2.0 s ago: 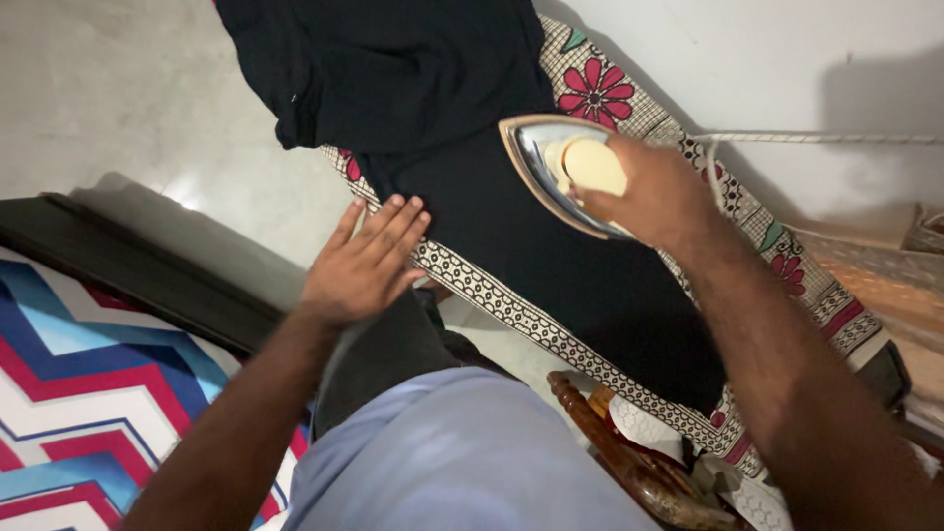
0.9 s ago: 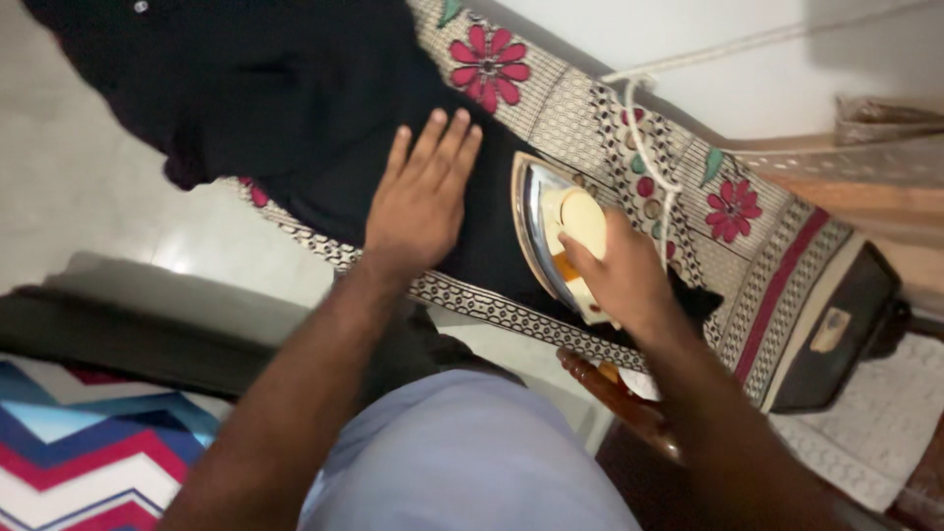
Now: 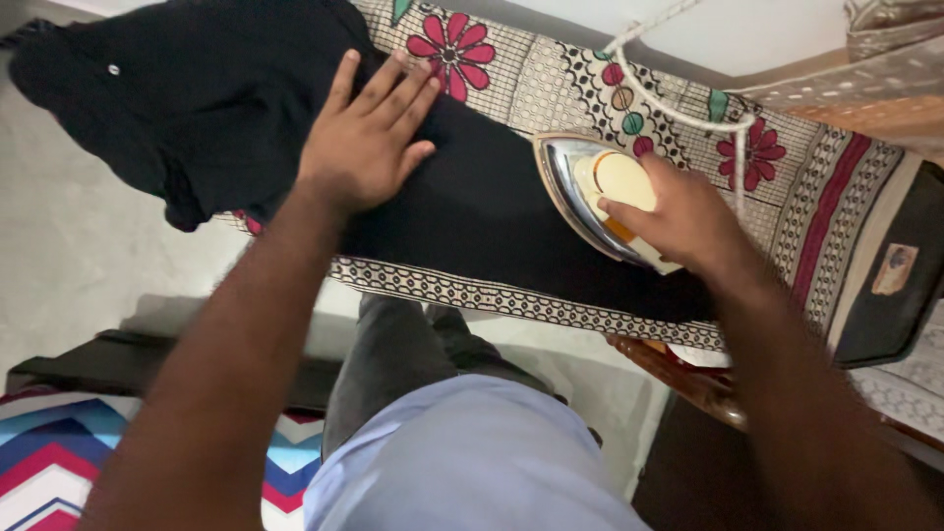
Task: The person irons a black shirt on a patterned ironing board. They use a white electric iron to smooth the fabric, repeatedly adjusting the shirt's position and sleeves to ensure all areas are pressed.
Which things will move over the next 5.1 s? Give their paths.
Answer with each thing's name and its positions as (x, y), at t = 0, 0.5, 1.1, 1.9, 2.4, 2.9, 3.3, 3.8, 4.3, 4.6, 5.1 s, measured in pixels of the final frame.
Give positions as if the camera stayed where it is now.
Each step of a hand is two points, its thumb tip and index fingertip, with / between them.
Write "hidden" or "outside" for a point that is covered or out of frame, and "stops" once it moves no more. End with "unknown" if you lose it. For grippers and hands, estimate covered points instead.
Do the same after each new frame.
white electric iron: (608, 198) (516, 159) (583, 230) (510, 155) (562, 182) (444, 145) (505, 172) (399, 175) (345, 240) (492, 275) (588, 244)
black shirt: (302, 140) (328, 170) (327, 178) (284, 177) (202, 174) (173, 195) (97, 210) (97, 210) (97, 210) (206, 161) (398, 153)
left hand: (433, 146)/(434, 80) (386, 81)/(395, 60) (399, 119)/(406, 100) (390, 66)/(366, 51) (264, 226)/(272, 245) (247, 232)/(249, 249) (203, 235)/(227, 251) (178, 237)/(212, 250) (167, 233)/(198, 243) (372, 229)/(378, 188) (484, 216)/(486, 155)
right hand: (600, 207)/(624, 181) (515, 175)/(549, 144) (592, 258)/(614, 222) (510, 171)/(544, 134) (562, 196)/(590, 169) (434, 147)/(465, 113) (497, 185)/(519, 145) (395, 192)/(408, 145) (351, 263)/(359, 219) (488, 293)/(505, 258) (584, 243)/(617, 240)

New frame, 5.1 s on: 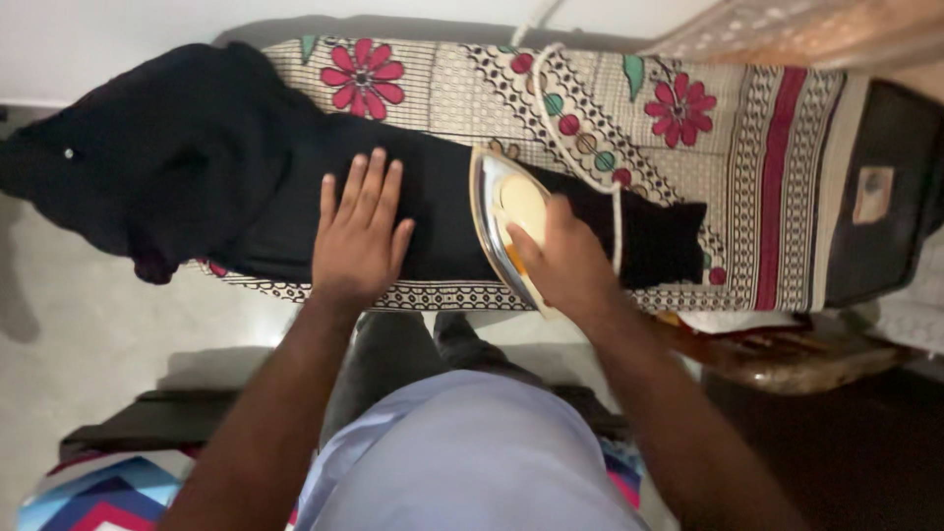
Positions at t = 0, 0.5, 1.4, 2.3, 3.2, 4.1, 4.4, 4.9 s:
white electric iron: (516, 226) (575, 242) (625, 259) (553, 221) (235, 256) (137, 299) (196, 298) (580, 181)
black shirt: (273, 184) (312, 155) (302, 183) (251, 140) (153, 186) (153, 186) (164, 189) (109, 206)
left hand: (410, 222)/(394, 164) (475, 219)/(480, 152) (547, 231)/(562, 167) (371, 230)/(340, 162) (42, 285)/(76, 298) (42, 285)/(71, 293) (52, 254)/outside outside
right hand: (510, 225)/(545, 215) (566, 241)/(597, 243) (632, 246)/(658, 263) (545, 225)/(578, 215) (241, 268)/(258, 224) (145, 318)/(163, 270) (209, 321)/(219, 272) (562, 172)/(597, 144)

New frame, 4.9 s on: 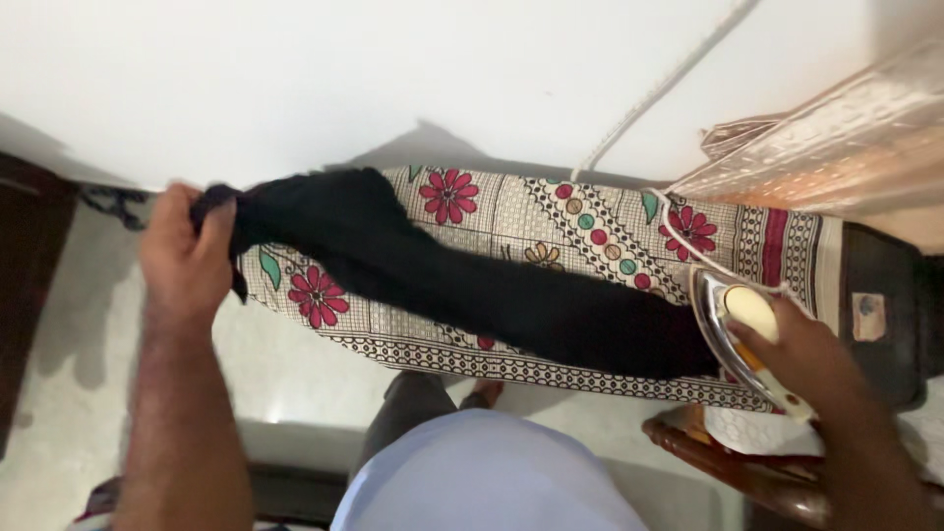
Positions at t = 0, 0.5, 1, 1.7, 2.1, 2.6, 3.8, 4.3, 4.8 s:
white electric iron: (746, 336) (763, 350) (756, 323) stops
black shirt: (406, 265) (442, 141) outside outside outside (389, 111) (444, 1) (417, 61) (443, 187)
right hand: (730, 325)/(757, 310) (753, 319)/(758, 308) (714, 226)/(735, 225) outside unknown

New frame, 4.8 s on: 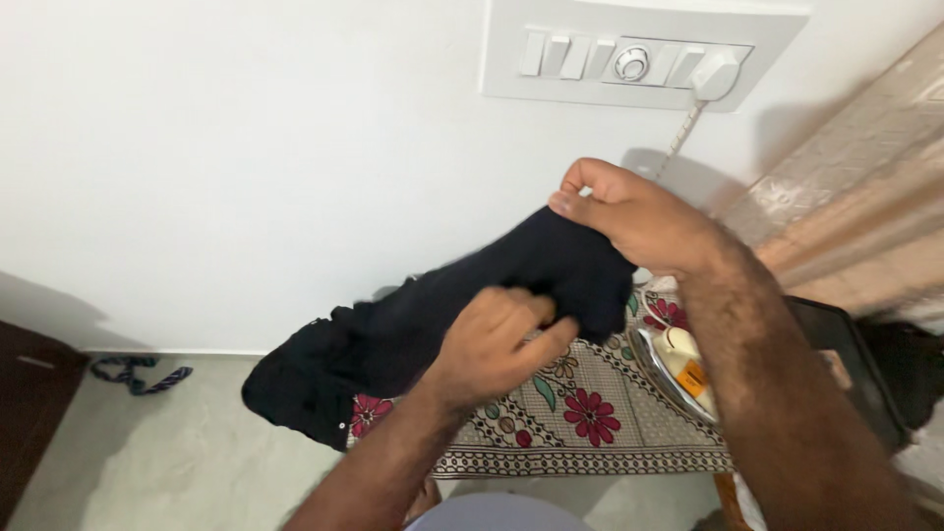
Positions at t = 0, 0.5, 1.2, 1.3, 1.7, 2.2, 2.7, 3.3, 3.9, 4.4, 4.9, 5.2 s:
black shirt: (406, 332) (386, 342) (478, 332) (472, 330) (474, 331) (442, 346) (435, 340) (426, 329) (453, 341) (371, 340) (372, 344) (357, 347)
left hand: (555, 337)/(560, 323) (563, 265)/(557, 255) (538, 303)/(536, 277) (540, 311)/(546, 283) (553, 287)/(540, 277) (552, 308)/(546, 287) (549, 283)/(536, 264) (511, 232)/(502, 232) (570, 281)/(568, 267) (604, 270)/(601, 260) (570, 297)/(562, 285) (564, 293)/(565, 278)
right hand: (554, 197)/(558, 214) (590, 203)/(601, 206) (642, 320)/(655, 295) (642, 356)/(657, 325) (642, 342)/(652, 320) (629, 321)/(644, 312) (630, 312)/(638, 302) (649, 301)/(649, 297) (665, 275)/(645, 272) (646, 293)/(653, 282) (662, 301)/(687, 298) (657, 303)/(669, 298)

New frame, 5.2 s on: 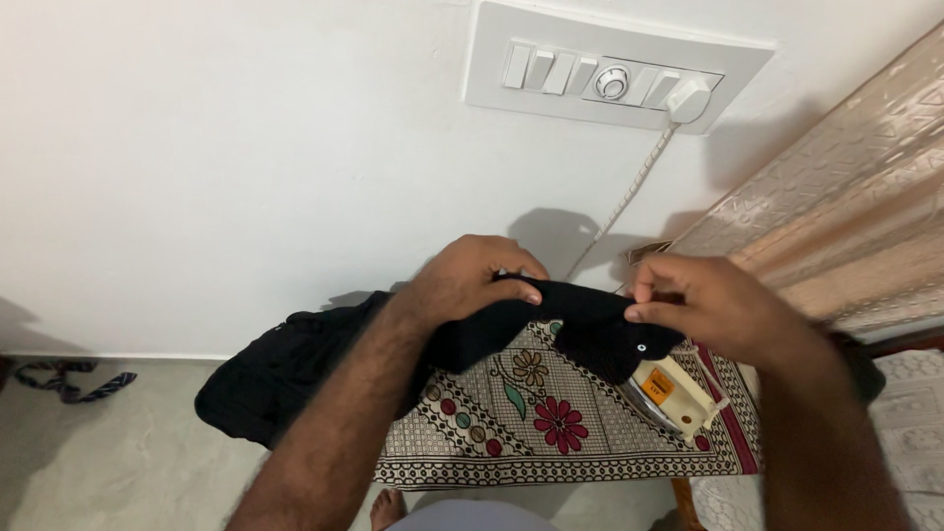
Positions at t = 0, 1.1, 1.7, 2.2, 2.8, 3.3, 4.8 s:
black shirt: (327, 354) (313, 368) (374, 345) (361, 360) (327, 364) (295, 376) (332, 374)
left hand: (539, 301)/(540, 286) (543, 287)/(533, 264) (506, 321)/(485, 314) (485, 331)/(470, 317) (426, 306)/(422, 300) (409, 291)/(419, 285) (553, 290)/(544, 255)
right hand: (628, 313)/(639, 308) (602, 307)/(618, 302) (692, 228)/(693, 225) (705, 205)/(730, 201) (715, 183)/(725, 191) (699, 164)/(704, 162) (614, 225)/(630, 223)

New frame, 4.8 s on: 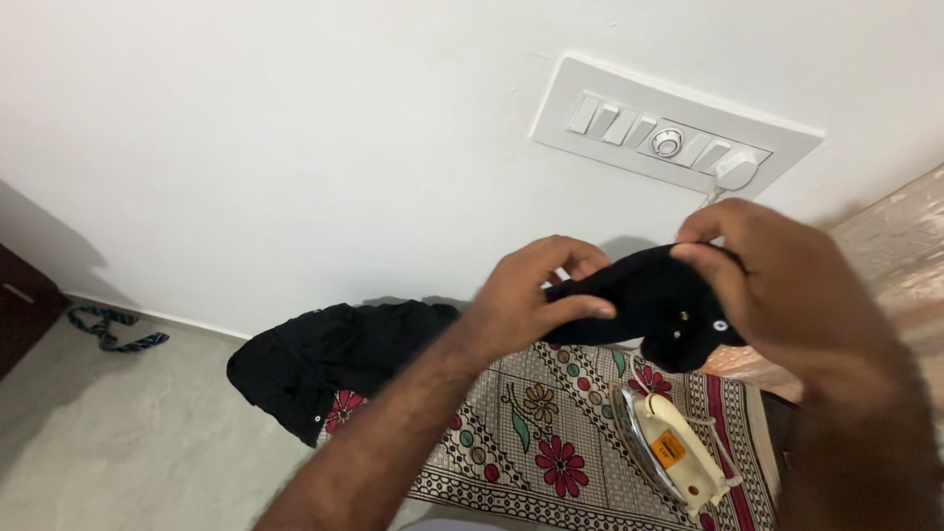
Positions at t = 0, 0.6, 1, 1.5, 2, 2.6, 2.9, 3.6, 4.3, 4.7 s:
black shirt: (383, 347) (368, 334) (402, 301) (382, 201) (446, 303) (434, 348) (418, 363) (421, 389) (400, 385) (422, 382)
left hand: (605, 306)/(599, 273) (482, 288)/(492, 270) (366, 261)/(378, 236) (332, 59)/(332, 57) (444, 262)/(434, 257) (397, 396)/(414, 383) (373, 427)/(417, 411) (444, 372)/(462, 346) (415, 358)/(408, 329) (445, 330)/(441, 325)
right hand: (674, 255)/(687, 257) (775, 253)/(784, 249) (816, 255)/(825, 245) (696, 319)/(703, 320) (678, 410)/(681, 415) (622, 484)/(619, 469) (625, 497)/(621, 475) (455, 458)/(447, 417) (438, 461)/(436, 417) (515, 439)/(521, 416)

